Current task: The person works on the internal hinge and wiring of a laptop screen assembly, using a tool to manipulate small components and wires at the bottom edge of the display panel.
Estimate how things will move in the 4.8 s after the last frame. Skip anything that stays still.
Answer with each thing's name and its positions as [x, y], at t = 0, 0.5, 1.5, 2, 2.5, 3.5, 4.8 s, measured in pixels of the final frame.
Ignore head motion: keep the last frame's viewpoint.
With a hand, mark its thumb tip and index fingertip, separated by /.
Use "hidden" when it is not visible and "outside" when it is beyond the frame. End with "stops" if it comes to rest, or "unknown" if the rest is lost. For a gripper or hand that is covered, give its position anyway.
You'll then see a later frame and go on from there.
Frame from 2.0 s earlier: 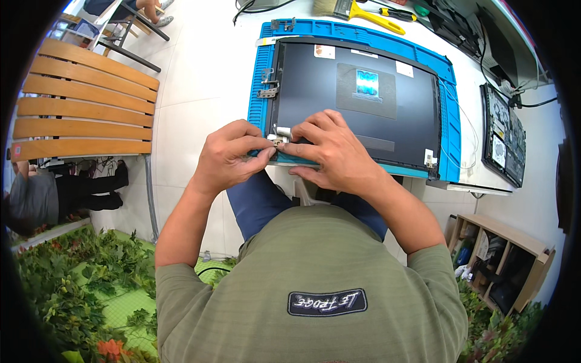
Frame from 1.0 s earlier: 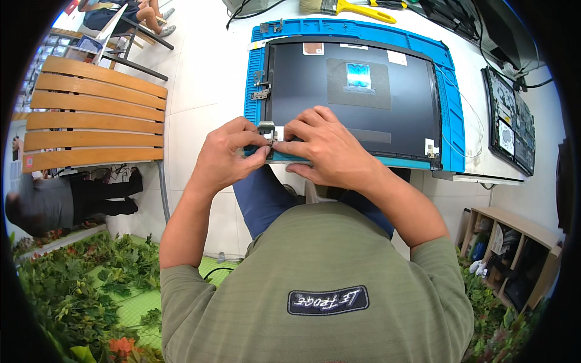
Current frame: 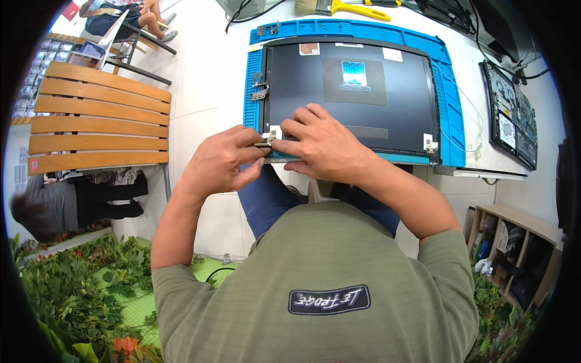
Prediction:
display cable with silver connector: [263, 145] [274, 153] [282, 168] hidden hidden [271, 162] [272, 164]
left hand: [257, 161]/[263, 155] [265, 170]/[264, 163] [264, 152]/[261, 148] [266, 144]/[261, 142] stops
right hand: [289, 168]/[277, 147] [292, 167]/[276, 148] [289, 171]/[280, 148] [283, 165]/[281, 154] [281, 164]/[284, 152] [287, 163]/[282, 147] [283, 167]/[283, 159]

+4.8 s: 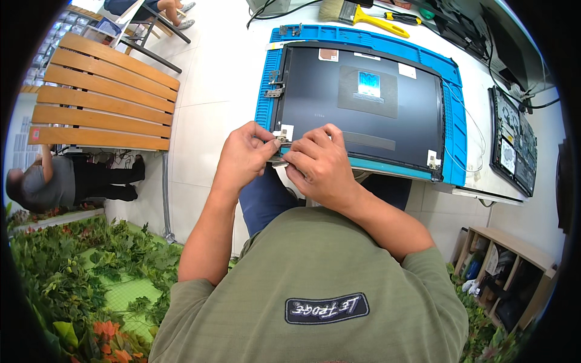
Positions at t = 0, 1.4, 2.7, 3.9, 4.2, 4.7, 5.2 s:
display cable with silver connector: [279, 162] [286, 168] stops
left hand: [278, 141]/[269, 143] [279, 141]/[270, 140] [276, 149]/[275, 144] outside outside outside outside/[255, 2]
right hand: [289, 167]/[290, 158] [292, 171]/[281, 146] [296, 167]/[286, 148] stops

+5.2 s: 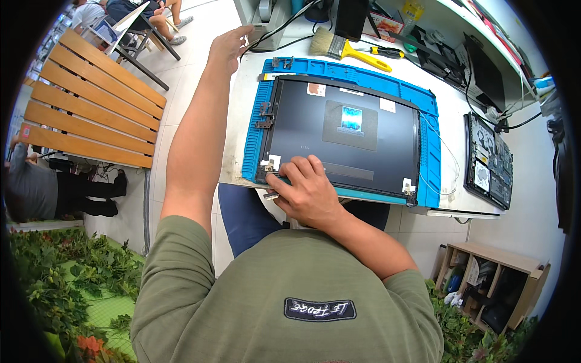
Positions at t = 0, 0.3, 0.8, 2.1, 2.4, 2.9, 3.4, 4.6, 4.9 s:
piece of clear tape: hidden hidden [261, 105] [267, 171] [265, 174] [253, 169] [261, 172] [272, 174] [271, 170]
left hand: [250, 27]/[252, 29] [255, 39]/[254, 40] [255, 98]/[253, 100] [262, 167]/[257, 156] [260, 169]/[251, 160] [247, 166]/[243, 151] [256, 170]/[270, 150] [253, 156]/[259, 140] [260, 166]/[260, 164]

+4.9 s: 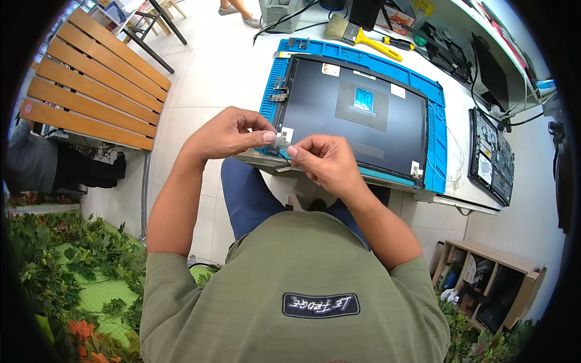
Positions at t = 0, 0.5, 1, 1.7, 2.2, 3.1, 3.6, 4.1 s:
left hand: [272, 137]/[271, 137] [276, 142]/[272, 144] [277, 142]/[273, 145] [277, 146]/[273, 148] [277, 144]/[272, 148] [276, 146]/[264, 147] [270, 141]/[252, 135] [274, 141]/[258, 136]
right hand: [288, 151]/[290, 159] [293, 150]/[292, 158] [323, 145]/[322, 137] [306, 164]/[289, 150] [305, 167]/[291, 152] [281, 169]/[286, 147] [282, 169]/[287, 150] [282, 164]/[288, 147]

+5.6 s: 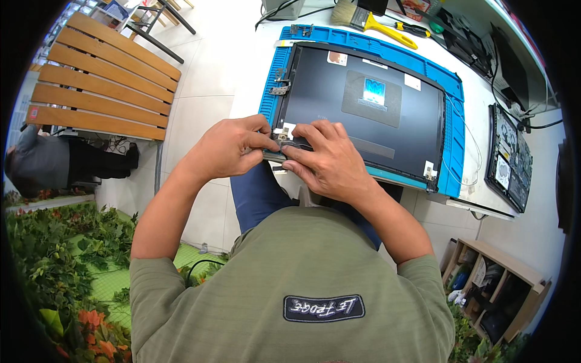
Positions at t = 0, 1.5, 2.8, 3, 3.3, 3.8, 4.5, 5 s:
display cable with silver connector: [278, 167] [278, 165] [273, 160] [272, 161] [273, 161] [272, 163] [269, 163] [260, 159]
left hand: [253, 150]/[274, 147] [275, 135]/[272, 128] [280, 137]/[273, 131] [279, 136]/[275, 129] [278, 137]/[277, 129] [272, 131]/[267, 126] [274, 144]/[264, 140] [337, 58]/[325, 55]
right hand: [286, 167]/[290, 151] [289, 161]/[289, 142] [283, 181]/[287, 148] [282, 183]/[286, 149] [282, 182]/[285, 149] [283, 179]/[286, 149] [284, 177]/[285, 148] [278, 170]/[280, 143]

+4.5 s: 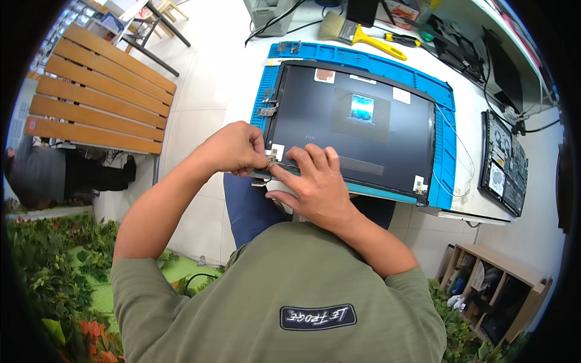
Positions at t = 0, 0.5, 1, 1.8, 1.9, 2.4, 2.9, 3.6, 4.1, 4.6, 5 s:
black smartphone: [361, 11] [361, 11] [356, 5] [399, 10] [422, 27] [450, 56] [445, 58] stops
black-handled pliers: [388, 13] [388, 13] [388, 13] [388, 13] [388, 13] [388, 13] [383, 8] [376, 24] [371, 36] stops
left hand: [264, 163]/[254, 159] [324, 76]/[311, 74] outside outside outside [459, 36]/[458, 36] outside [366, 5]/[364, 4] outside outside outside

